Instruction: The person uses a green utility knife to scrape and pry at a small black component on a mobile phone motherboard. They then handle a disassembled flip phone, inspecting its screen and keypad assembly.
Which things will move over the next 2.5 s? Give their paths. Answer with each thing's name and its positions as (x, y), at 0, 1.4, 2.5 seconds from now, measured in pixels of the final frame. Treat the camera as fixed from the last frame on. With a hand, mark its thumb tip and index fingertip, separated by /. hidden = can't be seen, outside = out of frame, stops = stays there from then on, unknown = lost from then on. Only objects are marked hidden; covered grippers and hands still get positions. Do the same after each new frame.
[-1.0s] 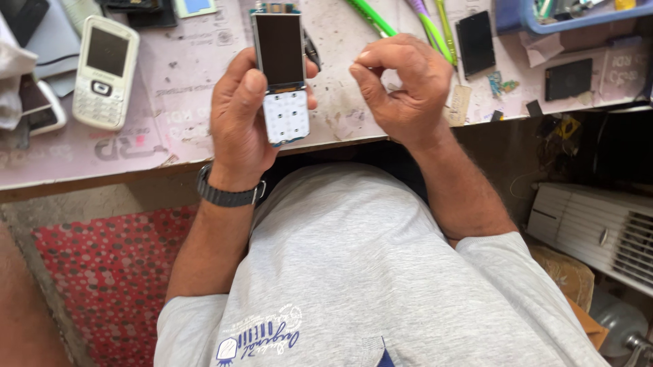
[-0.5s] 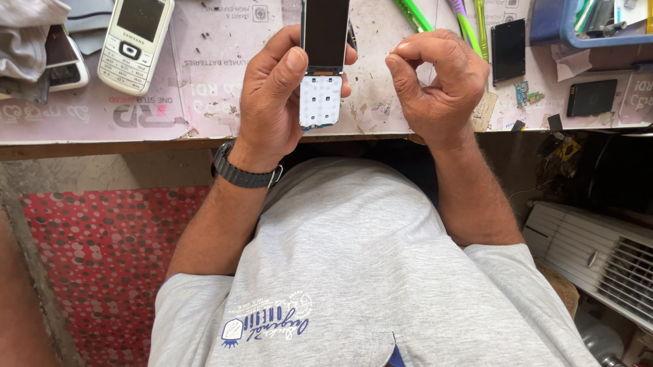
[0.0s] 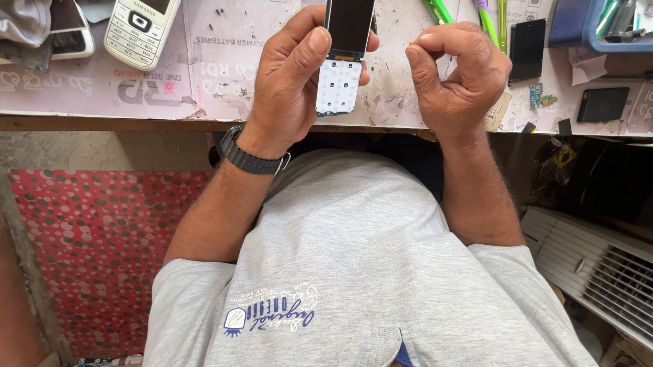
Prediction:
green utility knife: (441, 10) outside outside
left hand: (319, 39)/(352, 26) (319, 53)/(346, 40) (322, 45)/(351, 34)
right hand: (407, 47)/(423, 43) (429, 16)/(444, 19) (402, 53)/(421, 43)

